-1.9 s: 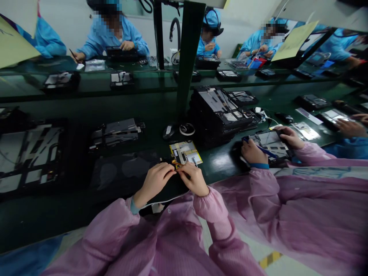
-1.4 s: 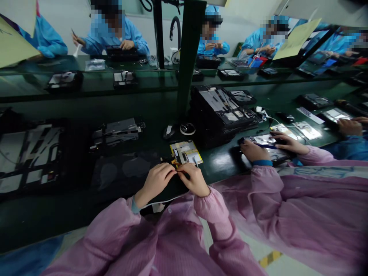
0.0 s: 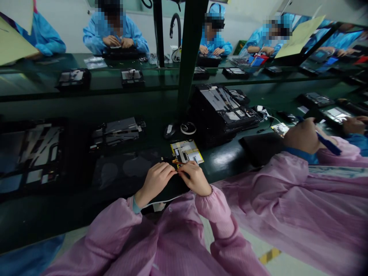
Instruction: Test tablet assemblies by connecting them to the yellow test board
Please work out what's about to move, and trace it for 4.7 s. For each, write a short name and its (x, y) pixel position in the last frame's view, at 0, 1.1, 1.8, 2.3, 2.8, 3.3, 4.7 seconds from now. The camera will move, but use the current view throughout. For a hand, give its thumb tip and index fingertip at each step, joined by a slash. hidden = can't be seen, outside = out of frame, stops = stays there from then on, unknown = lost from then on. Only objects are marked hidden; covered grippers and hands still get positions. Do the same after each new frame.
left hand: (175, 172)/(173, 174) (175, 172)/(172, 175) (175, 172)/(175, 173) (175, 174)/(172, 176) (171, 175)/(172, 177) (153, 179)/(152, 162) (80, 170)/(87, 162)
right hand: (179, 171)/(176, 174) (178, 170)/(175, 173) (178, 172)/(175, 174) (178, 174)/(176, 176) (180, 168)/(178, 169) (187, 148)/(184, 146) (147, 184)/(148, 164)

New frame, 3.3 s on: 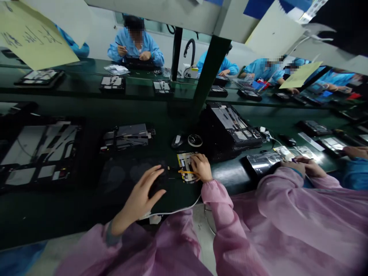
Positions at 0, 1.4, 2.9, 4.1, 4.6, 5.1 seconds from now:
black tablet assembly: (133, 175) (132, 177) (123, 178) (123, 178) (124, 177) (136, 177)
clear plastic film: hidden hidden (124, 174) (173, 160) (125, 167) hidden
left hand: (160, 189)/(162, 171) (91, 172)/(97, 164) (95, 166)/(101, 150) (101, 166)/(106, 155) (93, 163)/(105, 155) (99, 164)/(106, 157)
right hand: (193, 160)/(189, 158) (150, 193)/(155, 173) (107, 152)/(106, 157) (182, 150)/(190, 147) (129, 167)/(128, 159) (167, 186)/(161, 181)

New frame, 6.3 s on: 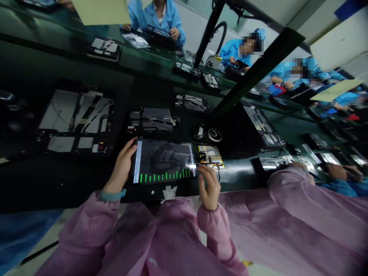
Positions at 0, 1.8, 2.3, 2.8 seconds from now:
right hand: (203, 177)/(198, 170) (204, 161)/(199, 161) (201, 162)/(197, 161) (197, 162)/(195, 161)

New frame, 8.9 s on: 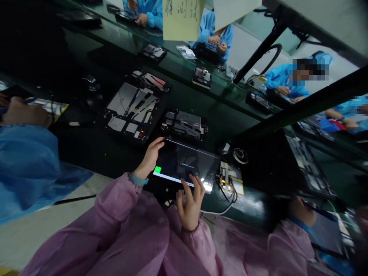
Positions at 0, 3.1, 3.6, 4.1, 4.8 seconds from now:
black tablet assembly: (186, 166) (178, 166) (180, 168) (180, 168) (193, 171)
yellow test board with cables: (231, 179) (231, 179) (228, 180) (227, 180) (247, 189)
left hand: (165, 143)/(165, 138) (159, 145)/(159, 144) (162, 146)/(161, 145) (163, 149)/(162, 144) (236, 208)/(241, 204)
right hand: (183, 193)/(181, 181) (256, 190)/(249, 184) (236, 180)/(231, 173) (235, 179)/(230, 171) (238, 204)/(233, 202)

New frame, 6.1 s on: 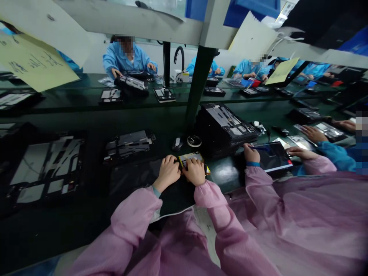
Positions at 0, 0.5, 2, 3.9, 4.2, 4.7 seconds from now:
black tablet assembly: (138, 176) (139, 177) (145, 175) (147, 174) (131, 138) (133, 116)
yellow test board with cables: (194, 163) (194, 165) (187, 168) (187, 168) hidden hidden
left hand: (177, 169)/(179, 169) (177, 168)/(175, 161) (104, 188)/(113, 187) (124, 177)/(126, 171) (91, 164)/(112, 155) (136, 162)/(137, 159)
right hand: (185, 168)/(186, 164) (185, 165)/(185, 163) (189, 164)/(182, 157) (162, 185)/(155, 170) (162, 148)/(143, 134) (146, 122)/(141, 116)

